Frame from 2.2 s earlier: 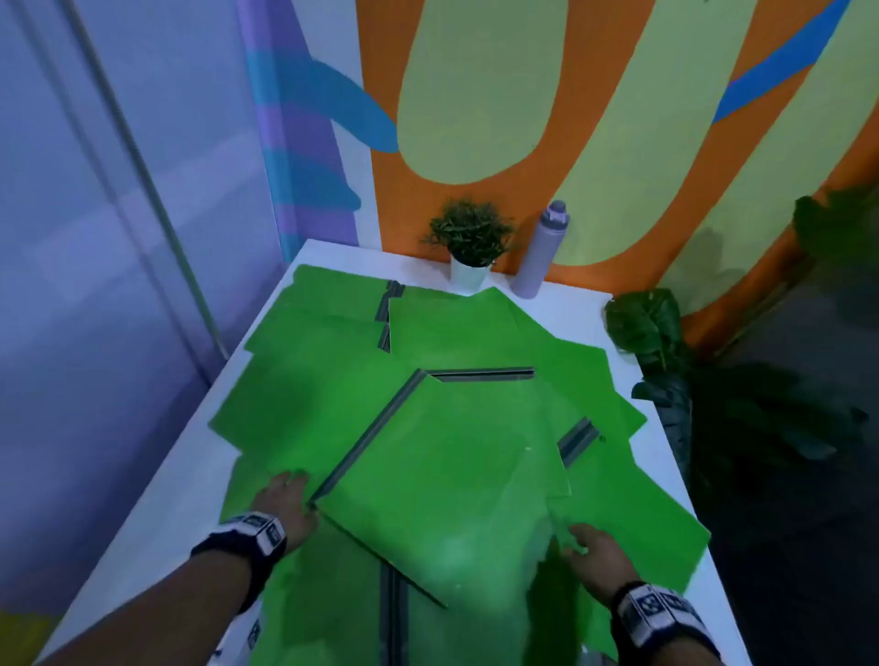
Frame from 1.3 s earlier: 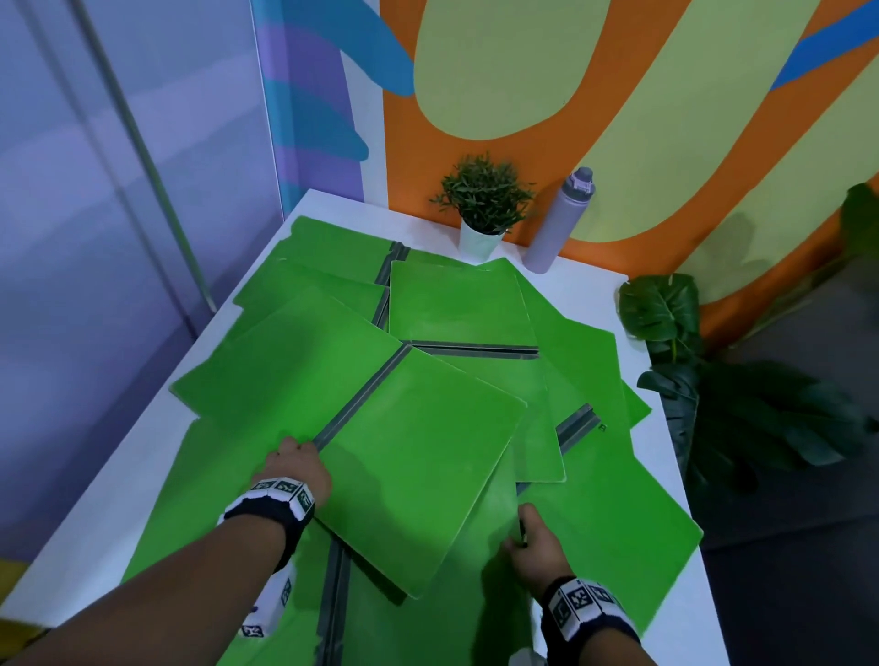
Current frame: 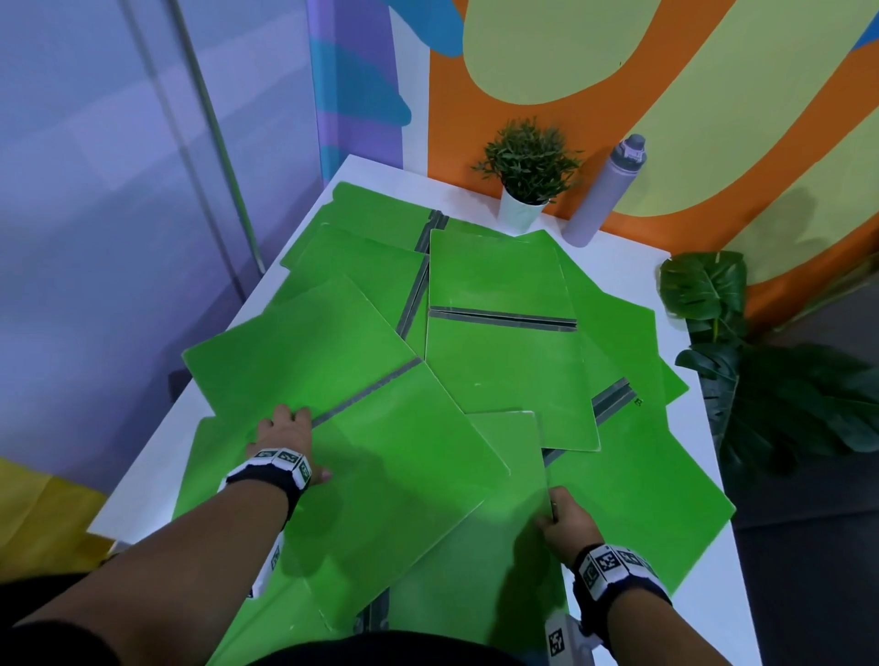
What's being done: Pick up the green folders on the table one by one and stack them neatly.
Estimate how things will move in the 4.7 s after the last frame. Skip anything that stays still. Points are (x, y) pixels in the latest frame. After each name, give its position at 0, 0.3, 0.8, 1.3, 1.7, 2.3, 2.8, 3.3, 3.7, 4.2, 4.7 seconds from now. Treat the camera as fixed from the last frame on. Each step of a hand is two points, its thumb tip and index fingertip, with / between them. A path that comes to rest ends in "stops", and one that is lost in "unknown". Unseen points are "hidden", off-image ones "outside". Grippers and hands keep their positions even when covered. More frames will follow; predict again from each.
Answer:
green folder with grey spine: (343, 419) (353, 424) (400, 160) (293, 236) (323, 388) (340, 292) (421, 251) (327, 448) (320, 442) (377, 516) (486, 578)
green folder with grey spine: (446, 577) (449, 575) (584, 365) (598, 337) (597, 333) (584, 326) (520, 346) (359, 326) (354, 330) (437, 408) (554, 475)
green folder with grey spine: (503, 324) (503, 324) hidden hidden hidden hidden hidden (511, 338) (493, 355) (502, 548) (410, 406)
left hand: (331, 479)/(306, 416) (330, 443)/(311, 423) (292, 224)/(273, 203) (279, 332)/(306, 322) (287, 448)/(285, 457) (289, 356)/(295, 323) (389, 330)/(383, 332) (311, 344)/(306, 328) (301, 351)/(295, 330) (375, 413)/(372, 401) (435, 460)/(417, 426)
right hand: (542, 521)/(540, 507) (551, 513)/(546, 495) (694, 403)/(703, 385) (695, 396)/(707, 380) (695, 385)/(709, 366) (663, 366)/(674, 345) (596, 371)/(595, 369) (517, 409)/(548, 386) (514, 444)/(530, 406) (539, 473)/(545, 449) (631, 490)/(649, 471)

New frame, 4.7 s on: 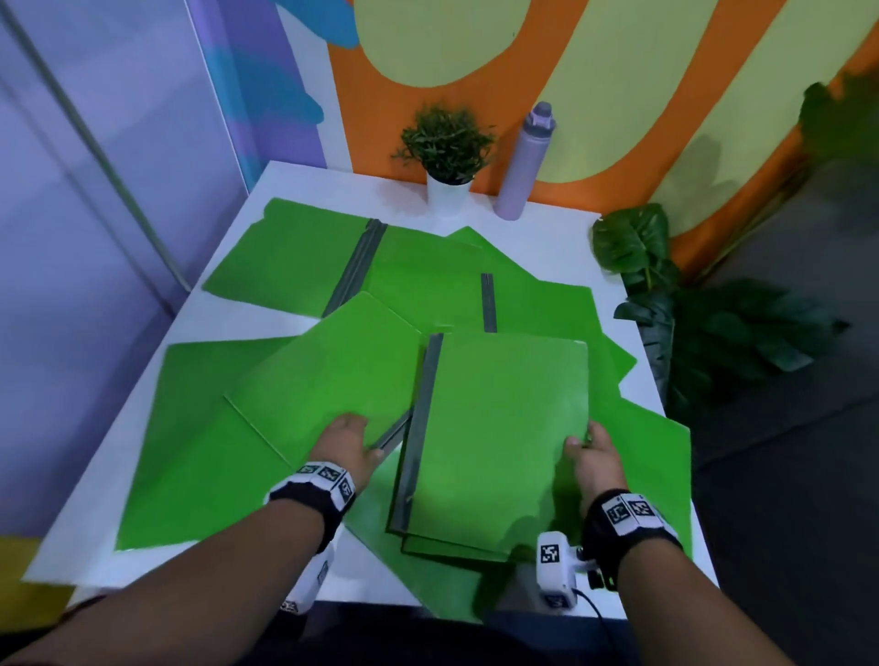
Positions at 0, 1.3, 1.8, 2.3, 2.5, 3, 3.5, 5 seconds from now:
green folder with grey spine: (494, 439) (471, 369) (474, 437) (476, 423) (472, 386) (444, 374) (401, 414) (348, 438)
green folder with grey spine: (350, 398) (363, 340) hidden hidden hidden hidden hidden hidden
green folder with grey spine: (206, 446) (206, 446) (283, 417) (275, 401) (312, 353) (338, 352) hidden hidden
green folder with grey spine: (639, 467) (639, 467) (639, 467) (639, 467) (639, 467) (639, 467) (597, 458) (379, 300)
left hand: (381, 446)/(361, 417) (314, 387)/(329, 394) (311, 459)/(282, 459) (266, 438)/(273, 422) (230, 384)/(256, 350) (353, 386)/(347, 373) (324, 418)/(318, 406) (328, 379)/(315, 357)
right hand: (570, 441)/(588, 420) (541, 381)/(563, 383) (541, 430)/(563, 430) (542, 414)/(562, 413) (539, 392)/(559, 390) (518, 382)/(539, 375) (504, 440)/(527, 423) (397, 427)/(384, 401)

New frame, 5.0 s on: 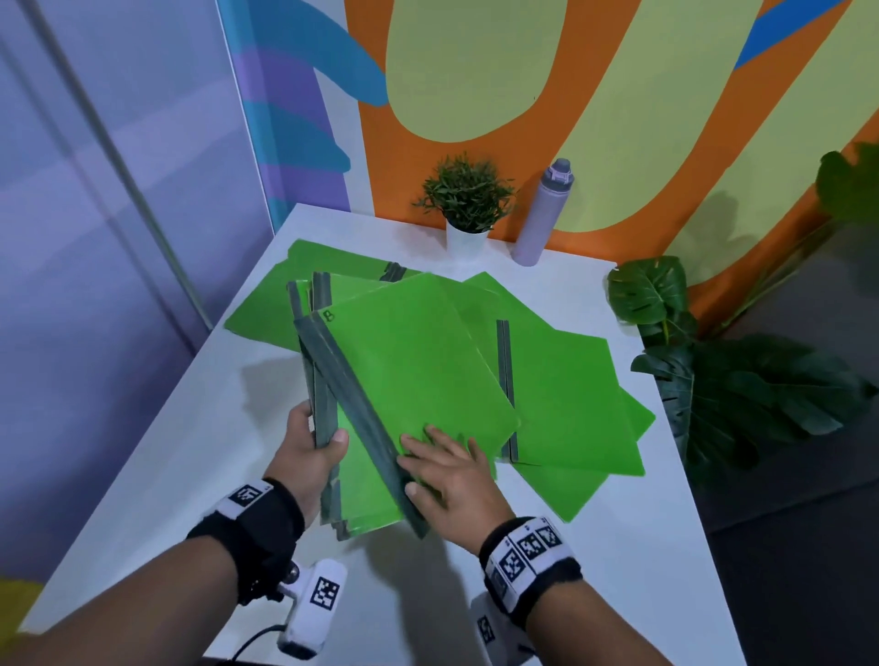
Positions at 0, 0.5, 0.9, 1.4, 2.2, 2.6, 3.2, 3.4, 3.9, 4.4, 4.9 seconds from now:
green folder with grey spine: (409, 391) (365, 392) (336, 365) (365, 404) (474, 482) (503, 471) (479, 495) (484, 493) (507, 430) (491, 429) (501, 459)
green folder with grey spine: (536, 391) (536, 391) (505, 380) (482, 495) (373, 610) (332, 511) (295, 495) (289, 500) (368, 352) (389, 401) hidden
left hand: (343, 432)/(331, 408) (329, 427)/(298, 389) (279, 417)/(249, 371) (308, 443)/(288, 402) (396, 461)/(386, 447) (257, 515)/(283, 457) (348, 514)/(303, 491) (332, 524)/(298, 510) (310, 376)/(305, 371) (380, 430)/(382, 396) (357, 446)/(355, 413)
right hand: (411, 487)/(398, 457) (433, 439)/(419, 410) (485, 457)/(498, 419) (502, 538)/(498, 504) (545, 482)/(577, 466) (574, 477)/(605, 467) (551, 484)/(579, 465) (556, 481)/(585, 464) (564, 450)/(587, 441) (554, 452)/(579, 438) (574, 470)/(599, 456)

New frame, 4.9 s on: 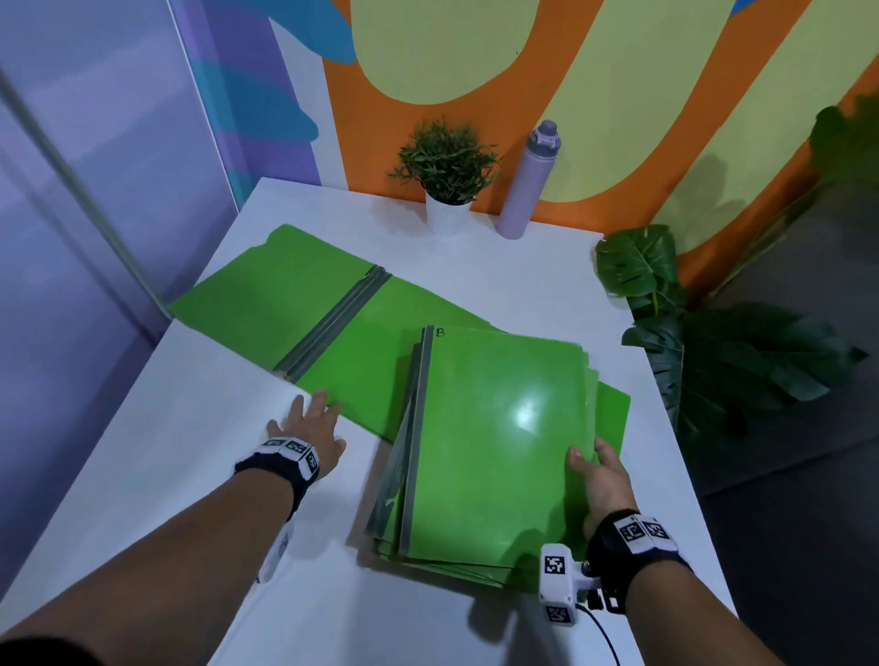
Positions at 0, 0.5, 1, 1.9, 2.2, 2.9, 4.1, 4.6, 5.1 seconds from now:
green folder with grey spine: (494, 446) (496, 449) (503, 448) (441, 434) (377, 407) (383, 432) (365, 428) (355, 416) hidden
green folder with grey spine: (330, 324) (321, 398) (327, 410) hidden hidden hidden hidden hidden hidden
green folder with grey spine: (611, 415) (611, 415) (611, 415) (611, 415) (566, 489) (572, 474) (539, 422) (429, 270) (341, 429)
left hand: (339, 439)/(336, 403) (335, 451)/(309, 436) (307, 433)/(308, 433) (374, 475)/(342, 440) (300, 447)/(283, 425) (313, 464)/(289, 442) (309, 471)/(295, 462) (313, 454)/(303, 445) (330, 460)/(293, 446)
right hand: (570, 452)/(595, 435) (567, 455)/(590, 435) (578, 458)/(600, 438) (517, 443)/(533, 414) (505, 463)/(525, 445) (575, 536)/(569, 493) (580, 438)/(568, 384) (535, 374)/(515, 309) (420, 507)/(386, 487)

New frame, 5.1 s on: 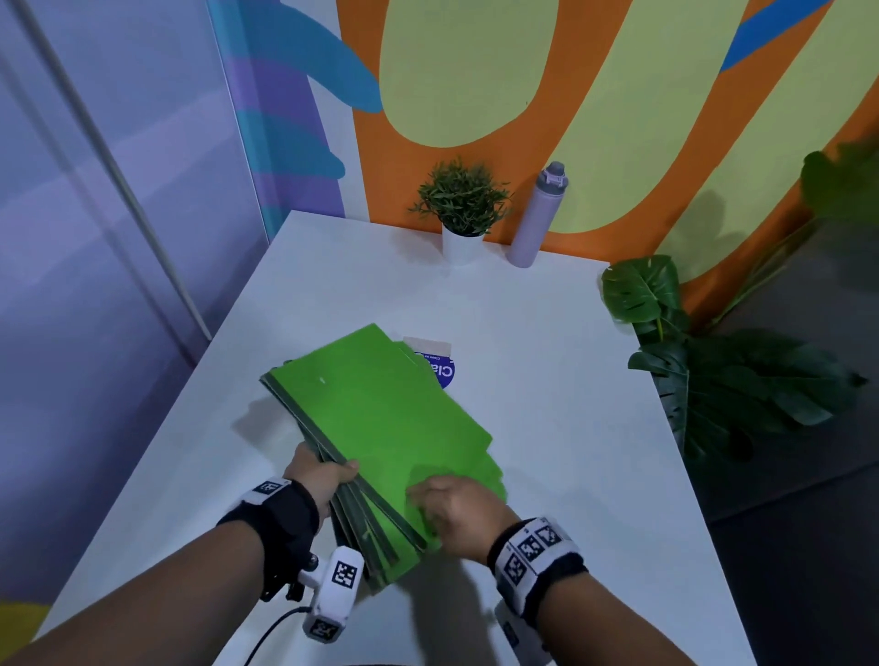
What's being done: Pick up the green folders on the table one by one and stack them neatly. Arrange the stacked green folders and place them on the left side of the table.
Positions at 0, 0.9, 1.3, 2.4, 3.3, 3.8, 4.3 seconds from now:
green folder with grey spine: (385, 433) (442, 409) (434, 410) (435, 413) (461, 316) (348, 331) (347, 312)
left hand: (356, 471)/(320, 458) (362, 421)/(349, 349) (370, 409)/(346, 341) (378, 406)/(367, 377) (394, 407)/(393, 391) (318, 373)/(306, 369) (331, 352)/(319, 363)
right hand: (440, 515)/(408, 496) (517, 424)/(535, 359) (511, 416)/(531, 358) (507, 428)/(514, 420) (539, 348)/(543, 343) (476, 455)/(480, 428) (479, 468)/(469, 469)

